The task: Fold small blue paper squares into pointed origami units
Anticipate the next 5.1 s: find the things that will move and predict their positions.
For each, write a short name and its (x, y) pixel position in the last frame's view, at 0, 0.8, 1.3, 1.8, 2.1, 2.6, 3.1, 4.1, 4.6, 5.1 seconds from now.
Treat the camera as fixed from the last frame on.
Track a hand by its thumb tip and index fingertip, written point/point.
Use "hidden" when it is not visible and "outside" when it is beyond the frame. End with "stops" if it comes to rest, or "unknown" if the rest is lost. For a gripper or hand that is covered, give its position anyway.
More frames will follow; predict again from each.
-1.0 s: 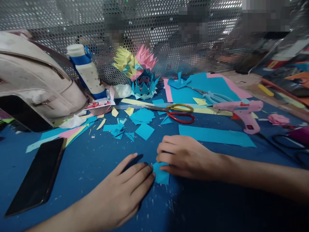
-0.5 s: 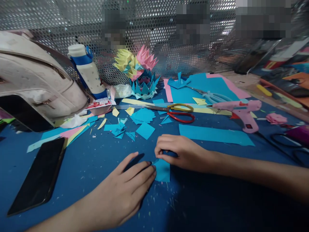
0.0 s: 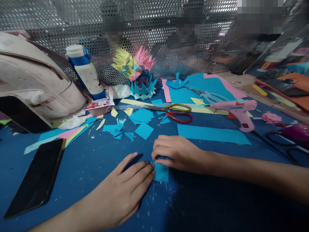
small blue paper square: (161, 171) (161, 172) (161, 171) (161, 171) (160, 171) (160, 168) (159, 165) stops
left hand: (146, 197)/(157, 175) (145, 195)/(156, 175) (143, 193)/(157, 174) (144, 195)/(157, 176) (144, 194)/(157, 176) (148, 197)/(158, 179) (146, 191)/(157, 165) (155, 209)/(157, 164) (155, 209)/(157, 165) (154, 205)/(158, 166)
right hand: (155, 161)/(155, 161) (163, 158)/(162, 164) (164, 158)/(166, 164) (168, 166)/(171, 168) (161, 162)/(166, 157) (161, 157)/(164, 159) (157, 154)/(157, 152) (163, 153)/(159, 153) (163, 156)/(163, 157) (157, 153)/(161, 152)

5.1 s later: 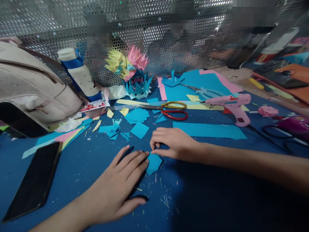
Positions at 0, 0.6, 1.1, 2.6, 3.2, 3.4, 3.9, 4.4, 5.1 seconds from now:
small blue paper square: (153, 163) (152, 165) (152, 165) (150, 169) stops
left hand: (148, 203)/(152, 164) (145, 195)/(151, 165) (146, 198)/(150, 166) (145, 201)/(155, 174) (143, 196)/(158, 175) (148, 199)/(159, 173) (149, 198)/(159, 170) (146, 197)/(158, 173) (149, 199)/(160, 173)
right hand: (152, 152)/(155, 150) (150, 154)/(153, 155) (157, 156)/(157, 159) (157, 164)/(154, 167) (158, 157)/(155, 166) (159, 158)/(157, 167) (160, 156)/(154, 165) (159, 165)/(156, 166) (155, 162)/(155, 164)

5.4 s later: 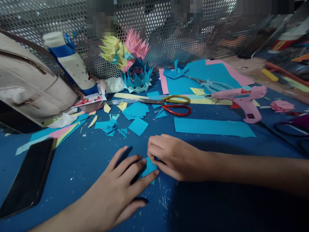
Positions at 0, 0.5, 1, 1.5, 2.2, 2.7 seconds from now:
left hand: (148, 202)/(159, 174) (148, 202)/(159, 173) (146, 197)/(158, 173) (147, 198)/(159, 172) (143, 193)/(158, 174) (144, 194)/(157, 174)
right hand: (154, 160)/(155, 162) (154, 160)/(156, 162) (158, 161)/(155, 165) (166, 172)/(159, 170) (158, 161)/(153, 160) (151, 163)/(150, 159)

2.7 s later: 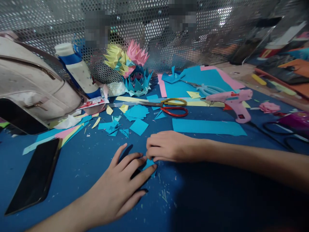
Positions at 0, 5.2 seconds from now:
right hand: (152, 159)/(150, 156) (154, 161)/(162, 163)

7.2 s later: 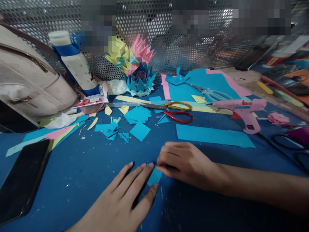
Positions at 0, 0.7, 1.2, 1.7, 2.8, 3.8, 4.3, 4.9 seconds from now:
left hand: (154, 224)/(157, 184) (149, 208)/(155, 185) (148, 208)/(155, 186) (149, 207)/(155, 186) (147, 206)/(155, 186) outside/(156, 186) (153, 220)/(156, 186) outside/(161, 190)
right hand: (158, 167)/(162, 167) (163, 169)/(159, 168) (161, 167)/(162, 167) (160, 171)/(161, 169) (164, 173)/(157, 168) (166, 175)/(164, 174) (160, 161)/(163, 166) (155, 171)/(160, 168)

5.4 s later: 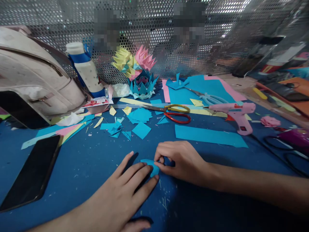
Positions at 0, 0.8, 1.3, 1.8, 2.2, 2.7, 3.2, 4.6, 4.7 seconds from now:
small blue paper square: (151, 168) (151, 168) (152, 167) (154, 167) (154, 169) (154, 169) (153, 168) (151, 185) (151, 187)
left hand: (151, 222)/(158, 179) (150, 224)/(157, 179) (152, 226)/(158, 177) (150, 216)/(158, 177) (148, 204)/(156, 174) (144, 198)/(156, 179) (145, 194)/(154, 180) (143, 193)/(157, 181) (143, 192)/(158, 178)
right hand: (156, 162)/(159, 163) (156, 165)/(156, 162) (165, 168)/(158, 164) (165, 163)/(161, 165) (164, 167)/(164, 166) (165, 166)/(162, 164) (165, 167)/(162, 165) (156, 176)/(153, 175) (157, 176)/(153, 175)

